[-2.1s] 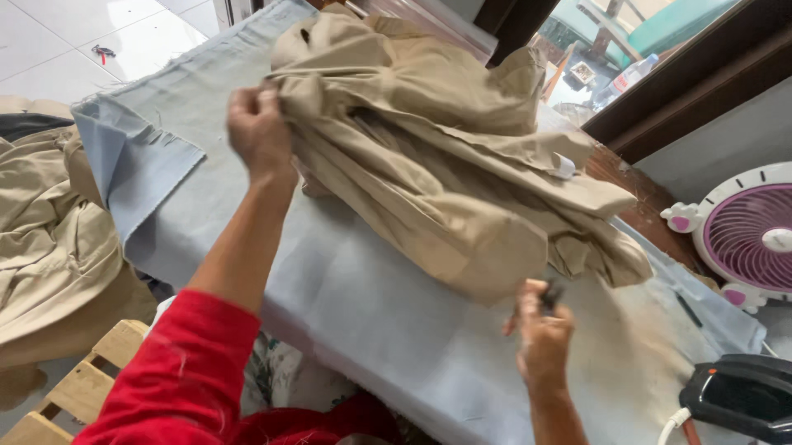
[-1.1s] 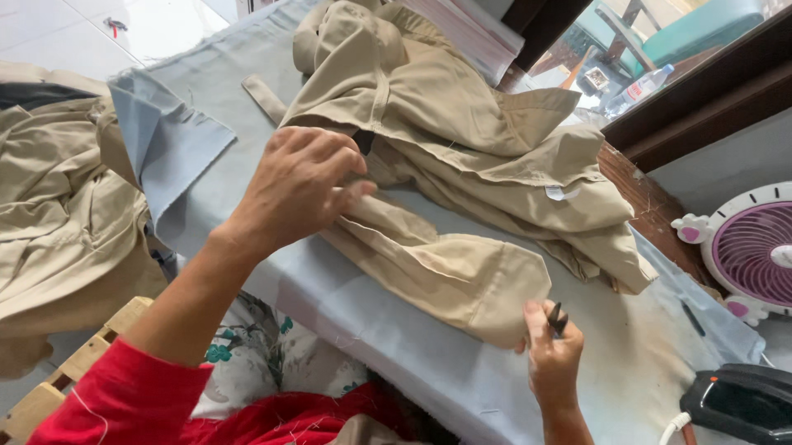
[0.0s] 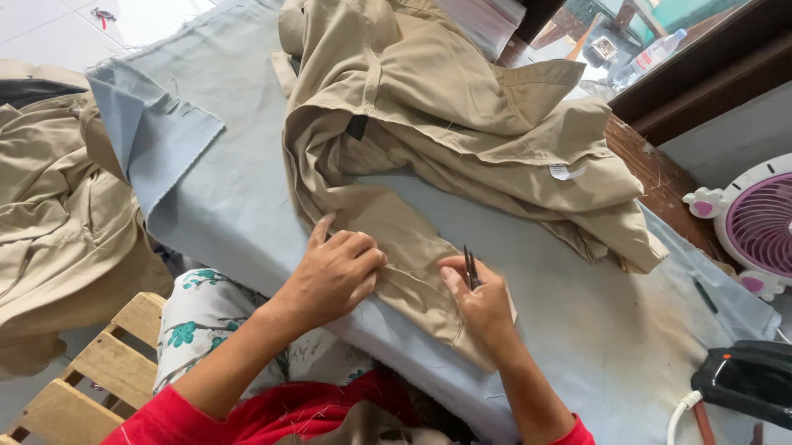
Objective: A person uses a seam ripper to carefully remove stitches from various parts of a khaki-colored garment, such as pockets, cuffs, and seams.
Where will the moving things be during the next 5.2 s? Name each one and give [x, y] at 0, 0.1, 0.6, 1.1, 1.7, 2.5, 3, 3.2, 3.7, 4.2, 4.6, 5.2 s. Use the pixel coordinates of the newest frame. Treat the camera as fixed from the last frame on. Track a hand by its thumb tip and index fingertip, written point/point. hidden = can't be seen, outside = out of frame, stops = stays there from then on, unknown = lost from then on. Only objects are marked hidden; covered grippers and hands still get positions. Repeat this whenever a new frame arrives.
black thread snips: [471, 269] [462, 275] [451, 268] [435, 257] [454, 258] [407, 277] [410, 280] [470, 297] [523, 278] [468, 319] [500, 361] [601, 221]
left hand: [377, 272]/[374, 265] [375, 277]/[375, 271] [373, 277]/[373, 275] [367, 277]/[367, 278] [366, 281]/[379, 272] [370, 297]/[379, 298] [369, 294]/[376, 302] [365, 296]/[379, 297] [389, 292]/[387, 283] [403, 297]/[403, 286] [406, 298]/[406, 289] [360, 149]/[370, 133]
right hand: [443, 274]/[440, 266] [433, 279]/[432, 269] [424, 270]/[419, 269] [405, 265]/[401, 256] [428, 271]/[425, 266] [392, 283]/[395, 278] [377, 300]/[383, 297] [443, 304]/[447, 311] [500, 288]/[501, 277] [459, 326]/[461, 320] [479, 386]/[468, 378] [575, 217]/[577, 218]

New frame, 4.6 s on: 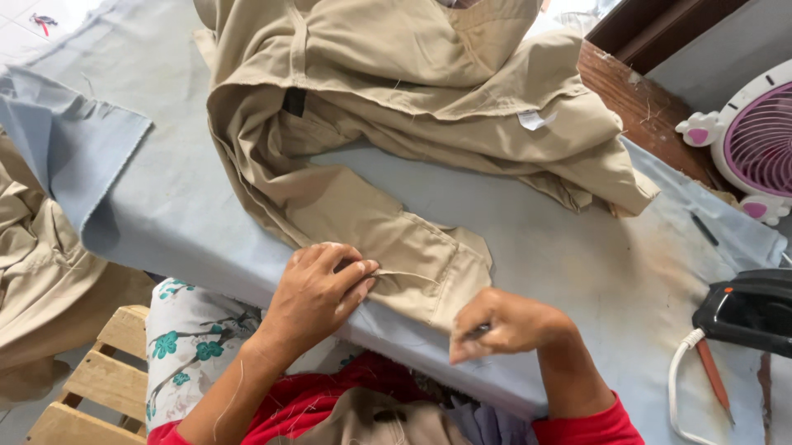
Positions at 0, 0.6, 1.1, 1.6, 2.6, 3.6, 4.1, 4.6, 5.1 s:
khaki shirt: [377, 96] [383, 92] [382, 88] [349, 72] [336, 107] [332, 111] [336, 118] [340, 118] [351, 129]
black thread snips: [476, 331] [577, 167] [569, 77] [603, 62] [585, 285] [470, 242] [564, 312] [571, 306] [538, 325]
left hand: [371, 280]/[371, 270] [291, 127]/[297, 107] [245, 99]/[260, 69] [187, 44]/[223, 53] [174, 101]/[201, 142] [371, 223]/[376, 240] [389, 230]/[411, 265] [383, 239]/[409, 262] [413, 265]/[430, 283]
right hand: [456, 360]/[445, 352] [548, 167]/[551, 167] [540, 77]/[548, 78] [573, 70]/[565, 64] [553, 282]/[545, 266] [439, 246]/[438, 231] [545, 305]/[535, 301] [542, 293]/[531, 291] [495, 329]/[494, 293]

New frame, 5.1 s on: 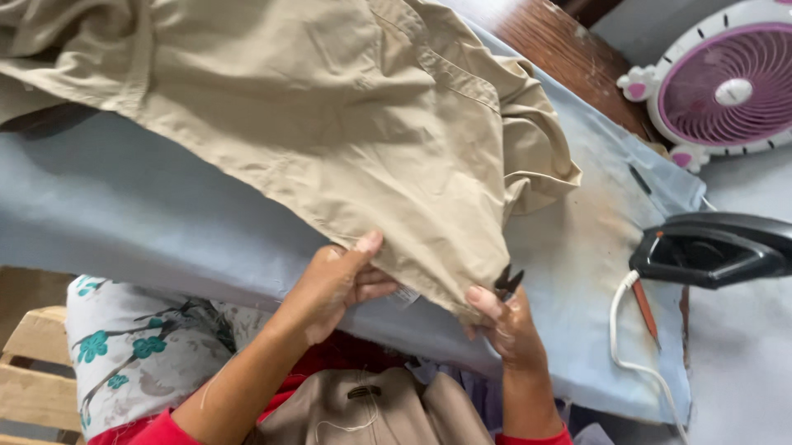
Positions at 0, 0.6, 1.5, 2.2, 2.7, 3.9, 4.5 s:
khaki shirt: [297, 87] [311, 96] [311, 91] [308, 100] [298, 92] stops
black thread snips: [506, 286] [516, 283] hidden [445, 244] [457, 235] [350, 253] [339, 241]
left hand: [380, 237]/[398, 254] [376, 239]/[400, 256] [373, 251]/[392, 269] [328, 216]/[333, 223] [273, 202]/[233, 174] [296, 211]/[299, 215] [306, 247]/[300, 247]
right hand: [466, 294]/[462, 258] [512, 291]/[496, 287] [535, 234]/[499, 210] [417, 253]/[404, 243] [443, 218]/[419, 209] [353, 265]/[337, 238] [342, 253]/[336, 224]

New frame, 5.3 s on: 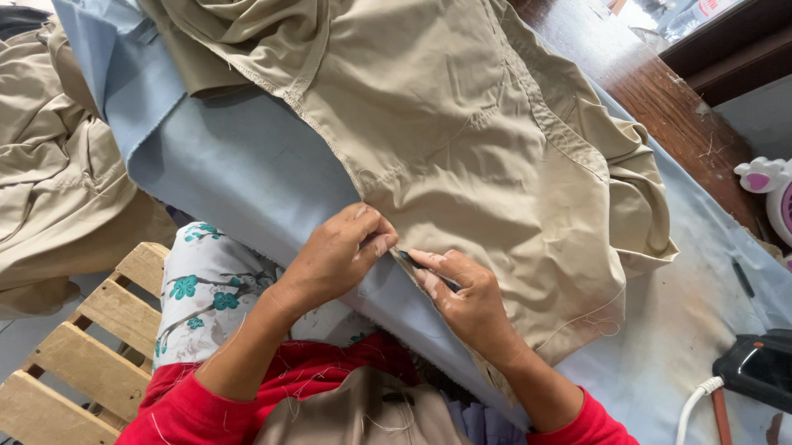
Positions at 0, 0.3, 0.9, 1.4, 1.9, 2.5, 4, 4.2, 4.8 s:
black thread snips: [427, 269] [426, 255] [422, 234] [404, 246] [411, 248] [415, 247] [382, 263] [397, 318] [420, 232]
left hand: [393, 242]/[385, 244] [365, 233]/[367, 259] [390, 231]/[378, 231] [383, 226]/[375, 224] [383, 225]/[377, 226] [379, 211]/[374, 214] [354, 179]/[353, 176] [344, 175]/[336, 184] [355, 206]/[370, 205]
right hand: [414, 274]/[408, 251] [422, 265]/[422, 238] [425, 247]/[422, 223] [403, 260]/[400, 234] [403, 253]/[396, 231] [406, 250]/[398, 231] [359, 295]/[359, 294] [392, 343]/[394, 337] [386, 251]/[389, 238]

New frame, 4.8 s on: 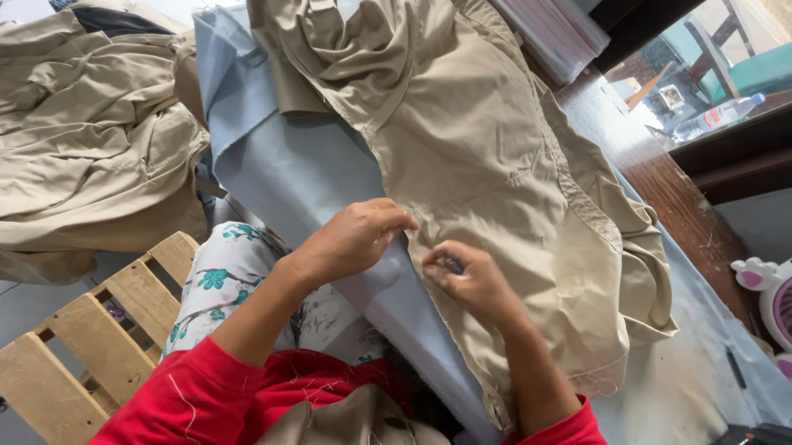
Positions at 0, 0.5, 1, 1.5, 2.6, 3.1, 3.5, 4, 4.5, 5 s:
khaki shirt: [476, 161] [480, 161] [484, 163] [484, 163] [471, 136] [465, 147] stops
black thread snips: [450, 263] [474, 252] [466, 324] [469, 371] [587, 216] [588, 217] [590, 212] [584, 212] [556, 265] [570, 268]
left hand: [401, 229]/[414, 230] [426, 274]/[416, 275] [419, 257]/[422, 262] [352, 197]/[372, 176] [482, 170]/[479, 169] [536, 213]/[538, 205] [533, 154]/[526, 150] [512, 186]/[501, 192] [445, 233]/[458, 213] [413, 321]/[391, 332]
right hand: [416, 275]/[421, 264] [470, 256]/[455, 272] [444, 337]/[438, 346] [476, 385]/[454, 341] [587, 204]/[562, 199] [587, 205]/[565, 198] [587, 203]/[564, 198] [580, 203]/[559, 199] [546, 266]/[526, 265] [564, 260]/[541, 255]

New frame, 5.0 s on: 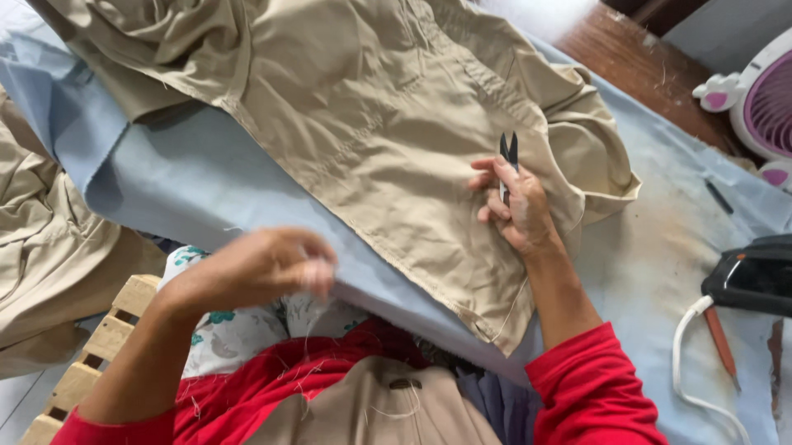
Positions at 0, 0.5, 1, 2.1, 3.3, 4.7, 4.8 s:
khaki shirt: [359, 87] [359, 87] [366, 100] [359, 85] [374, 134] [363, 139] [357, 162]
black thread snips: [507, 163] [557, 275] [524, 288] [475, 313] [610, 198] [695, 142] [656, 136]
left hand: [337, 280]/[330, 297] [277, 140]/[292, 83] [250, 75]/[238, 36] [343, 220]/[373, 212] [267, 55]/outside [203, 164]/[200, 160] [198, 204]/[191, 199]
right hand: [498, 157]/[476, 161] [537, 275]/[528, 268] [505, 281]/[502, 274] [440, 322]/[458, 330] [585, 186]/[609, 171] [661, 130]/[668, 134] [621, 131]/[628, 134]

